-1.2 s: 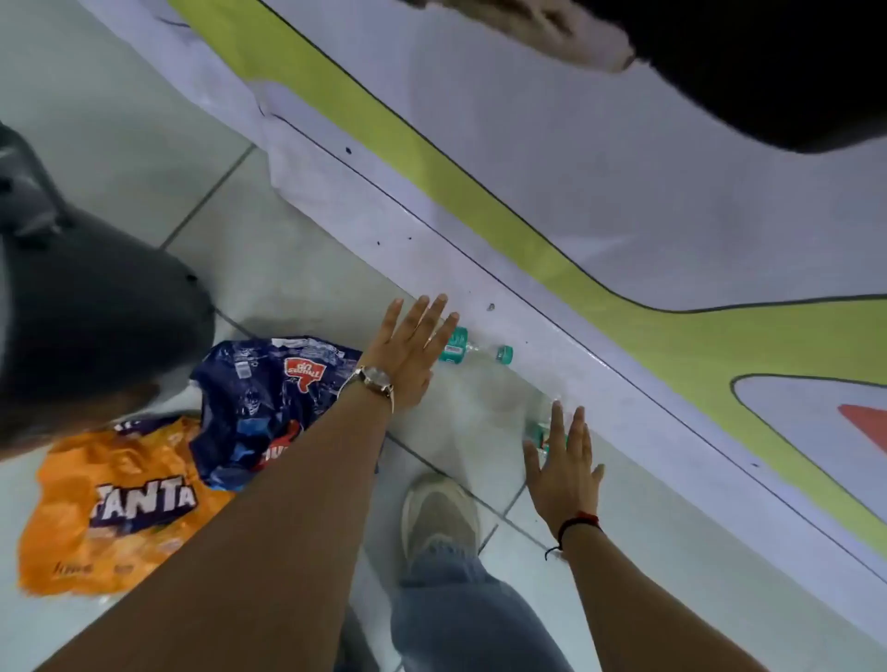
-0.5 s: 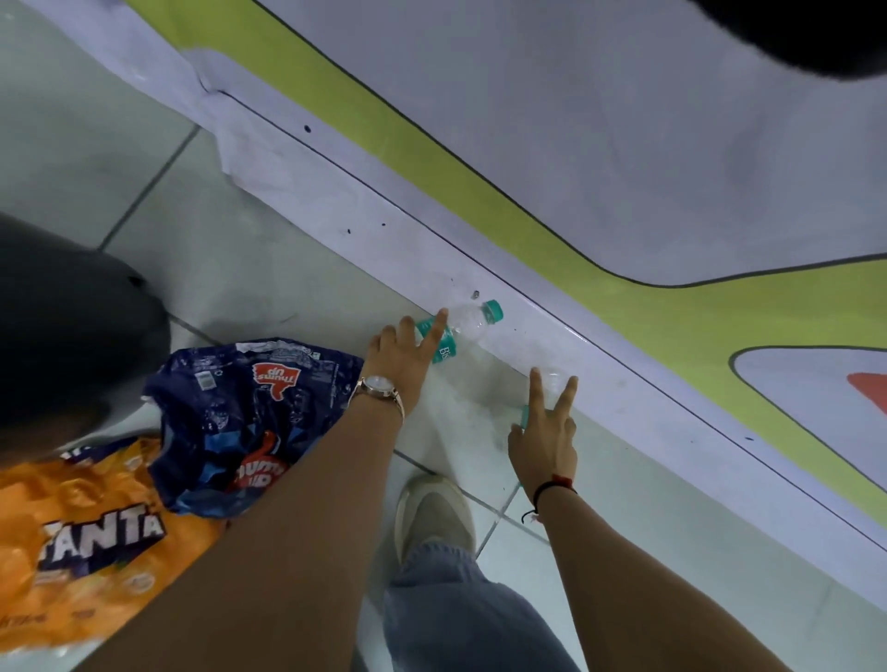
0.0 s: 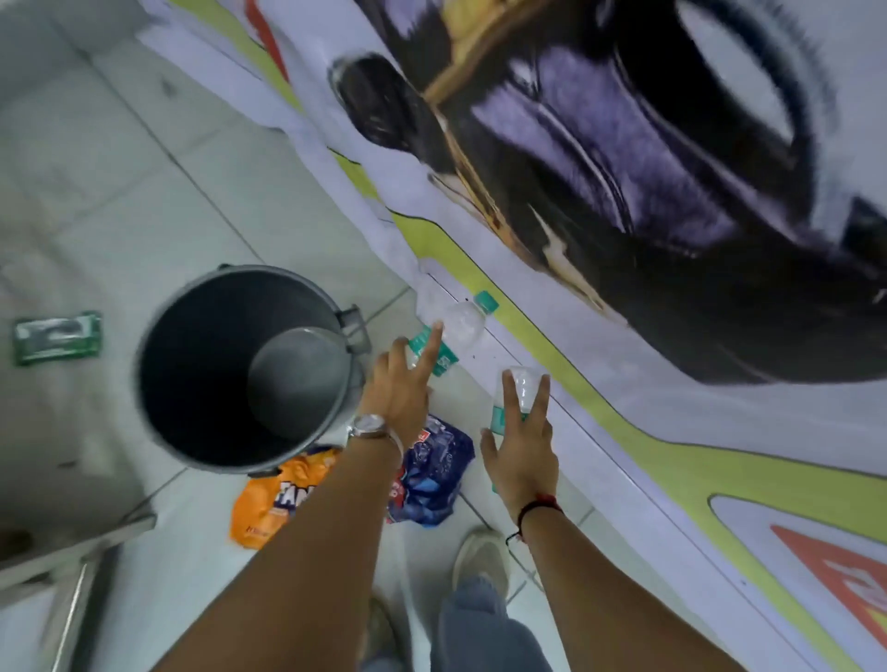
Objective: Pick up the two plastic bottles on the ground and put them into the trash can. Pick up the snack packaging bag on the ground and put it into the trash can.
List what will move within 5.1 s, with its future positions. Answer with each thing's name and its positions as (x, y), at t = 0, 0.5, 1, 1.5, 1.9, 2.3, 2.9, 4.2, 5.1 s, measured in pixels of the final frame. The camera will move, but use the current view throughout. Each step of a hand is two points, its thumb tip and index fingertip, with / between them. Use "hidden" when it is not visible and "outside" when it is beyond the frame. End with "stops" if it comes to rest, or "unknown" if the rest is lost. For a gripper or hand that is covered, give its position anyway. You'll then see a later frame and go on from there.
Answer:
clear plastic bottle with teal label and cap: (441, 344) (203, 370) (232, 366) (298, 344) stops
small clear plastic bottle with teal label: (510, 407) (312, 346) (312, 338) (304, 397) stops
orange Fanta packaging bag: (280, 499) (280, 499) (280, 499) (280, 499) (280, 499) (280, 499) (288, 511) (308, 540) (413, 452)
dark blue Thums Up packaging bag: (428, 471) (428, 471) (428, 471) (428, 471) (428, 471) (428, 471) (428, 471) (428, 471) (414, 419)
left hand: (425, 382)/(430, 314) (199, 413)/(143, 357) (214, 401)/(158, 367) (193, 439)/(132, 410) (201, 539)/(140, 524) (256, 513)/(210, 493) (229, 545)/(222, 510) (262, 561)/(209, 541) (383, 451)/(355, 419)
right hand: (487, 428)/(510, 369) (263, 377)/(284, 303) (254, 368)/(267, 314) (290, 369)/(305, 321) (346, 492)/(377, 447) (323, 524)/(338, 483) (325, 531)/(338, 484) (355, 533)/(372, 502) (435, 456)/(459, 456)

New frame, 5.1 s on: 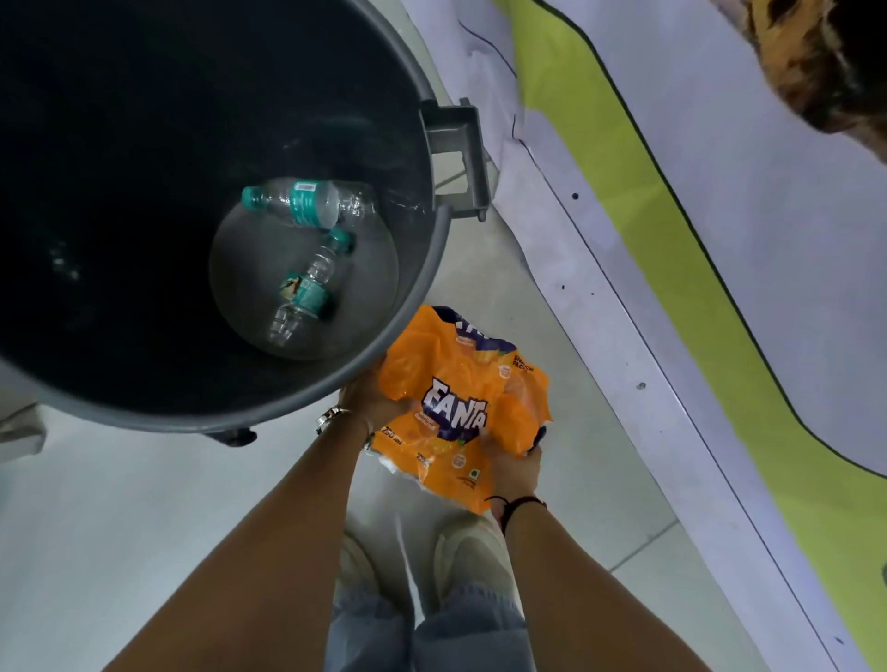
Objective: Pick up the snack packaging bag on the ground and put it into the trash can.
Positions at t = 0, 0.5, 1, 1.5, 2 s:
orange Fanta packaging bag: (459, 409) (624, 486) hidden (94, 156) (210, 207)
dark blue Thums Up packaging bag: (481, 357) (516, 305) hidden hidden hidden
left hand: (419, 400)/(379, 343) (507, 461)/(454, 351) outside (218, 298)/(157, 168) (268, 300)/(245, 206)
right hand: (492, 422)/(519, 425) (638, 488)/(654, 470) (396, 34)/(507, 36) (292, 275)/(238, 155) (313, 282)/(298, 217)

